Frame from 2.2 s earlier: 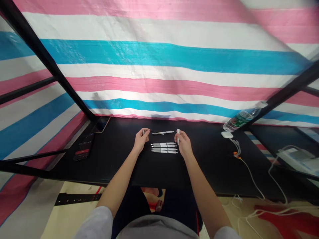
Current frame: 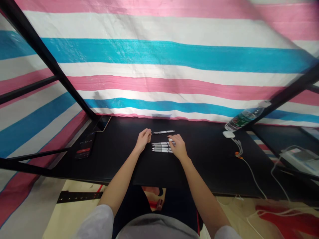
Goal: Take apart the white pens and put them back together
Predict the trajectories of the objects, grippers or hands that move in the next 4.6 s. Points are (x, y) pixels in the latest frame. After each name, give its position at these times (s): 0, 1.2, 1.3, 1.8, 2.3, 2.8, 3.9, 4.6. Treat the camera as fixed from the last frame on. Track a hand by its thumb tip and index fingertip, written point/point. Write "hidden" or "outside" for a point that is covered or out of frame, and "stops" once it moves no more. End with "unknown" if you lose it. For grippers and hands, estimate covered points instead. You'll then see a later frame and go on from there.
grey pen grip section: (149, 135) (150, 136) (150, 136) (149, 134) (154, 131) (152, 130) (156, 135) (156, 136)
left hand: (151, 129)/(150, 135) (158, 137)/(158, 136) unknown
right hand: (170, 139)/(166, 137) (171, 139)/(166, 137) (173, 137)/(168, 136) (174, 136)/(171, 135) (174, 136)/(171, 135) (174, 136)/(171, 135) (171, 138)/(167, 135) (170, 137)/(171, 131)

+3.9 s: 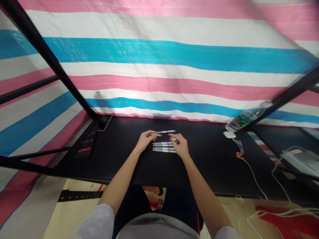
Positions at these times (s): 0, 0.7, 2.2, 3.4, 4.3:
white pen: (175, 140) (175, 137) (172, 135) (165, 138) (166, 137)
right hand: (172, 138)/(168, 135) (171, 137)/(172, 131) (174, 136)/(172, 134) (170, 137)/(169, 138) (172, 135)/(171, 137)

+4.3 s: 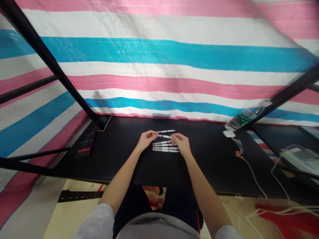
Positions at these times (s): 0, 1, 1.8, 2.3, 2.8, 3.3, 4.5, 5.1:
white pen: (165, 137) (166, 135) (166, 135) (166, 135) (166, 135) (166, 135) (184, 137) (184, 138)
left hand: (158, 135)/(158, 135) (157, 135)/(157, 134) (157, 134)/(157, 134) (158, 135)/(159, 134) (158, 135)/(158, 135) (158, 135)/(159, 135) (153, 130)/(156, 131) (153, 130)/(156, 133)
right hand: (171, 135)/(171, 136) (174, 133)/(173, 135) (175, 133)/(174, 135) (175, 132)/(174, 135) (175, 133)/(174, 135) (175, 133)/(174, 135) (202, 131)/(196, 137) (201, 131)/(196, 139)

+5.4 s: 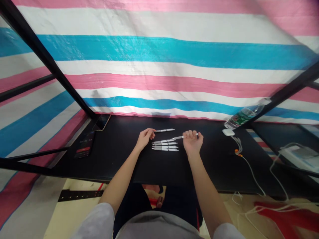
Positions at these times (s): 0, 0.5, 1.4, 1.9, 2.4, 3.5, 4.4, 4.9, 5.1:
white pen: (183, 137) (181, 135) (166, 136) (165, 139) stops
left hand: (153, 129)/(156, 132) (155, 130)/(157, 133) (158, 135)/(159, 135) (158, 138)/(159, 138) (166, 151)/(167, 140) (156, 132)/(157, 131) (158, 128)/(158, 133) stops
right hand: (200, 130)/(196, 137) (191, 128)/(188, 131) (174, 134)/(175, 131) (173, 137)/(170, 136) (170, 138)/(168, 139) (176, 132)/(175, 128) (172, 131)/(172, 128) (173, 130)/(171, 131) (172, 131)/(171, 129)

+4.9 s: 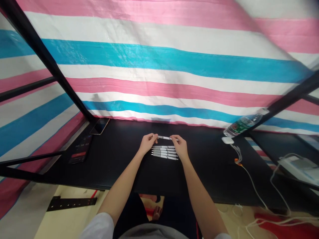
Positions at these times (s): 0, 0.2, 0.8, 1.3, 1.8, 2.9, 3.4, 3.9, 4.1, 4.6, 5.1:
white pen: (165, 137) (166, 137) (165, 137) (165, 138) (166, 138) (168, 142) (171, 143) (171, 144) (170, 145) (172, 140) (187, 136)
grey pen grip section: hidden hidden hidden hidden hidden (158, 138) (150, 133) (154, 137) (154, 139) (148, 135) (145, 133)
left hand: (158, 134)/(158, 140) (158, 134)/(158, 139) (159, 136)/(159, 137) (160, 135)/(159, 139) (161, 138)/(161, 136) (163, 140)/(163, 138) (155, 132)/(155, 134) (161, 137)/(160, 136) (162, 138)/(162, 140) (155, 132)/(155, 134) (153, 131)/(151, 133)
right hand: (172, 136)/(170, 138) (171, 137)/(170, 135) (171, 137)/(171, 137) (170, 138)/(171, 137) (170, 138)/(171, 137) (168, 142)/(162, 138) (167, 140)/(165, 141) (167, 141)/(164, 141) (166, 141)/(163, 141) (169, 140)/(167, 135) (189, 133)/(184, 129)

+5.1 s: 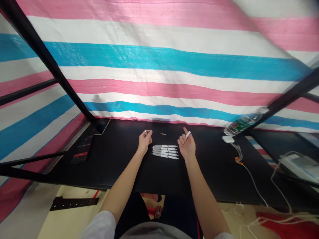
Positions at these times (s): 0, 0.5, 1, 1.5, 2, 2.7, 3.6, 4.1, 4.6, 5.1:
white pen: (187, 135) (183, 138) (181, 139) (180, 135) (177, 137) (171, 142) (172, 141) (172, 142) (173, 141) (174, 141)
grey pen grip section: (146, 133) (146, 133) (147, 133) (147, 133) (151, 136) (154, 137) (149, 134) (150, 135) (152, 135) (154, 134)
thin pen refill: (162, 134) (162, 134) (162, 134) (162, 134) (167, 139) (165, 138) (161, 137) (162, 137) (163, 136) (165, 134)
left hand: (153, 130)/(151, 133) (154, 131)/(152, 133) (154, 131)/(152, 133) (154, 131)/(152, 133) (158, 135)/(157, 137) (161, 138)/(162, 136) (157, 132)/(157, 134) (158, 134)/(158, 135) (153, 130)/(156, 131) (157, 134)/(156, 132)
right hand: (190, 132)/(184, 129) (183, 133)/(184, 132) (183, 132)/(181, 132) (181, 134)/(182, 133) (174, 138)/(173, 137) (168, 140)/(165, 140) (168, 140)/(166, 141) (169, 140)/(166, 141) (170, 139)/(167, 140) (172, 139)/(169, 139)

